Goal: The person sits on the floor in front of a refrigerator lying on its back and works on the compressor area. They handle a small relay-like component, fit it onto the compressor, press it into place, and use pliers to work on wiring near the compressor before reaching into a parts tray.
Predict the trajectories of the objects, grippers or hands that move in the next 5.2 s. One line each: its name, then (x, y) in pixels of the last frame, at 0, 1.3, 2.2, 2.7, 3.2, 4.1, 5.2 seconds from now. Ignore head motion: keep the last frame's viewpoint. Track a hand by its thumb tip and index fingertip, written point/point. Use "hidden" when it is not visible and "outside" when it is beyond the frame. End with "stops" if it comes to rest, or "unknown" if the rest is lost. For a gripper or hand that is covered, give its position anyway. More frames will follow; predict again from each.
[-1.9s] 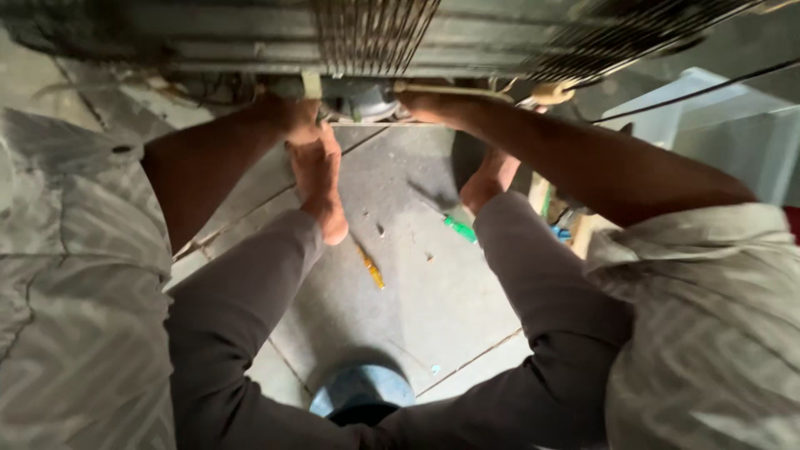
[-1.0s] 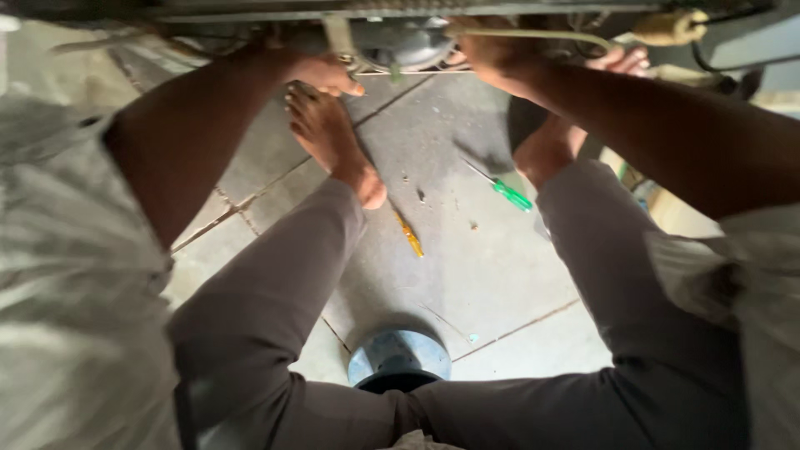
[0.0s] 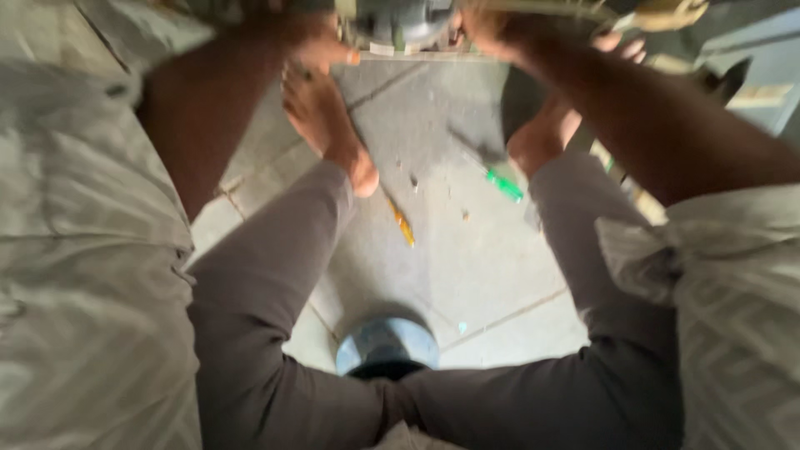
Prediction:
black refrigerator compressor: (400, 24) (387, 28) (398, 15) (387, 15) (394, 16) (392, 19) (384, 5)
left hand: (358, 57)/(335, 48) (362, 49)/outside (396, 46)/outside (377, 58)/outside (382, 54)/outside (328, 67)/(315, 18) unknown
right hand: (445, 8)/(450, 19) (444, 62)/(457, 27) (505, 136)/(501, 76) (454, 73)/(475, 23) (446, 60)/(438, 47) (436, 43)/(437, 37) (390, 57)/(401, 40)

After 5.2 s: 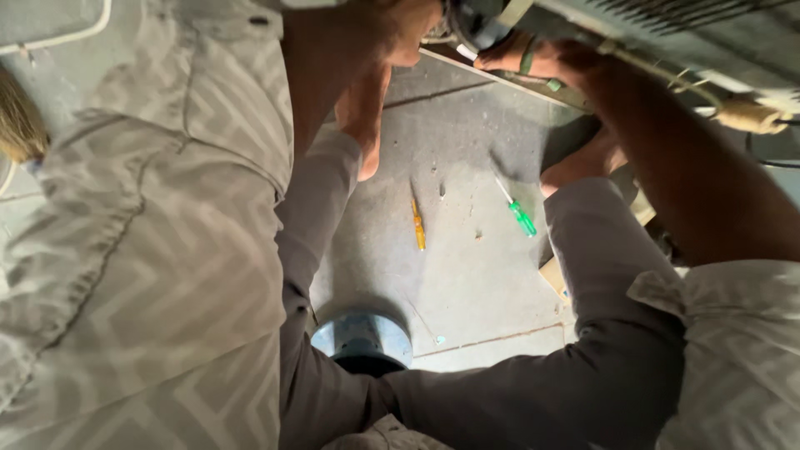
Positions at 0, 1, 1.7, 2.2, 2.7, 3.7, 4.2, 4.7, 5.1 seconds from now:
black refrigerator compressor: (478, 21) (480, 8) (476, 9) (474, 8) (468, 16) (528, 12) (504, 39) (495, 40) (501, 19)
right hand: (469, 70)/(477, 58) (457, 56)/(462, 11) (472, 52)/outside (469, 46)/(484, 3) (460, 69)/(476, 6) (502, 57)/(521, 8) (503, 48)/outside (513, 47)/outside (480, 79)/(522, 30)

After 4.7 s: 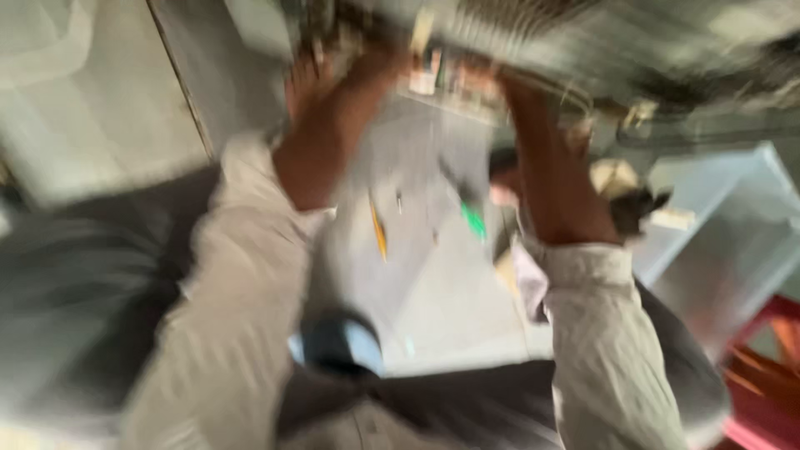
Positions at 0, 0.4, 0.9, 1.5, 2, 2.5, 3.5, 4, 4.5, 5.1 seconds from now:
black refrigerator compressor: (438, 69) (437, 51) stops
right hand: (454, 76)/(464, 25) (427, 102)/(458, 61) (386, 217)/(403, 187) (361, 249)/(378, 221) (342, 238)/(349, 222) (295, 264)/(312, 251) (280, 381)/(253, 363) (306, 292)/(310, 267) (400, 258)/(392, 225) (338, 257)/(354, 253)

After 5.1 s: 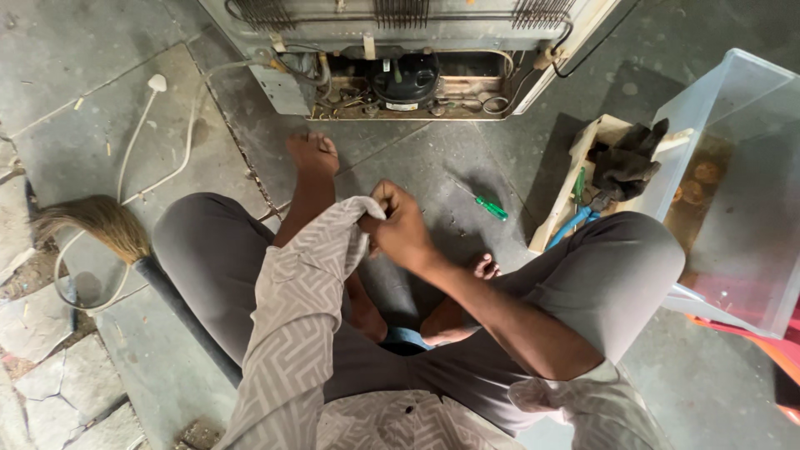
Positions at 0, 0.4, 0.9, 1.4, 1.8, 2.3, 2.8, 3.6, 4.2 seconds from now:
left hand: (295, 124)/(302, 127) (273, 108)/(279, 113) (285, 106)/(299, 106) (423, 211)/(414, 211) (461, 243)/(454, 243) (412, 216)/(406, 216) (384, 241)/(378, 241) (364, 247)/(359, 247) (358, 220)/(355, 219)
right hand: (359, 229)/(369, 221) (345, 272)/(351, 240) (337, 276)/(343, 240) (352, 230)/(361, 232) (352, 288)/(352, 282) (355, 234)/(379, 245) (349, 269)/(353, 246) (305, 275)/(302, 262) (263, 344)/(239, 341)

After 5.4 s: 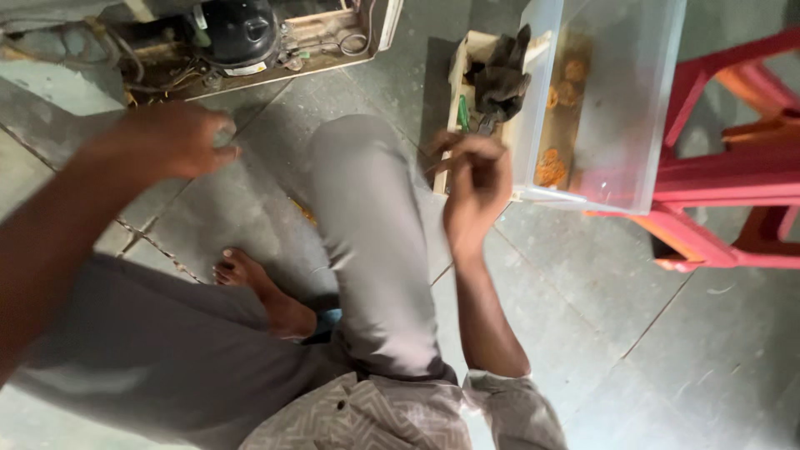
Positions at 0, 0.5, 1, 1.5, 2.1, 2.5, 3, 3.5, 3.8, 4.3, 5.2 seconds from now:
blue-handled pliers: (459, 148) (459, 148) (458, 150) (435, 148) (218, 69) (214, 66) (232, 53) (266, 100) (319, 102) (177, 195) (190, 124)
left hand: (233, 158)/(227, 130) (274, 121)/(261, 101) (250, 121)/(237, 102) (224, 124)/(208, 107) (188, 123)/(171, 106) (185, 95)/(172, 80) (193, 94)/(175, 76) (191, 102)/(185, 83) (184, 132)/(184, 117) (165, 131)/(145, 116) (131, 159)/(110, 142)
right hand: (445, 170)/(451, 159) (446, 159)/(476, 141) (454, 151)/(493, 152) (450, 146)/(451, 141) (274, 100)/(292, 56) (281, 100)/(299, 61) (280, 85)/(308, 61) (321, 115)/(337, 95) (420, 114)/(431, 75) (304, 187)/(308, 164) (240, 143)/(265, 135)

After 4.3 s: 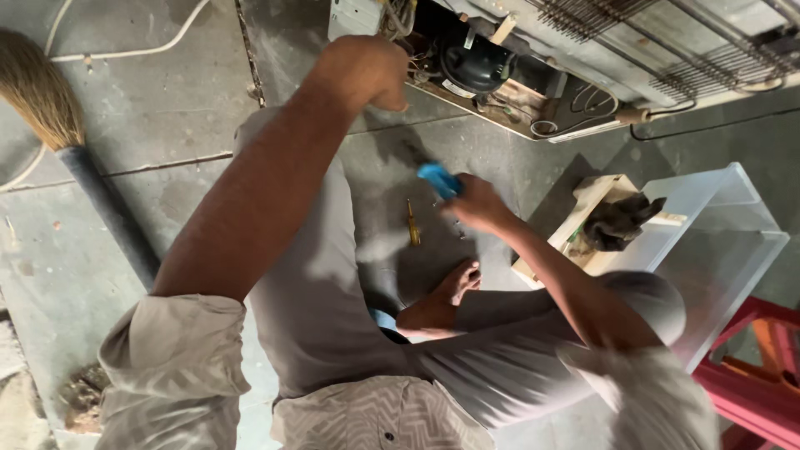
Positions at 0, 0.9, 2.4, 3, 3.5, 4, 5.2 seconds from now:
blue-handled pliers: (438, 179) (423, 128) (429, 113) (428, 111) (442, 129) (497, 150) (493, 133)
left hand: (398, 106)/(387, 84) (377, 114)/(362, 89) (400, 108)/(382, 89) (399, 108)/(383, 86) (393, 109)/(383, 79) (399, 108)/(389, 77) (390, 106)/(379, 72)
right hand: (443, 208)/(453, 191) (397, 135)/(415, 141) (408, 133)/(436, 129) (406, 130)/(430, 127) (425, 146)/(441, 152) (481, 133)/(487, 152) (474, 123)/(477, 141)

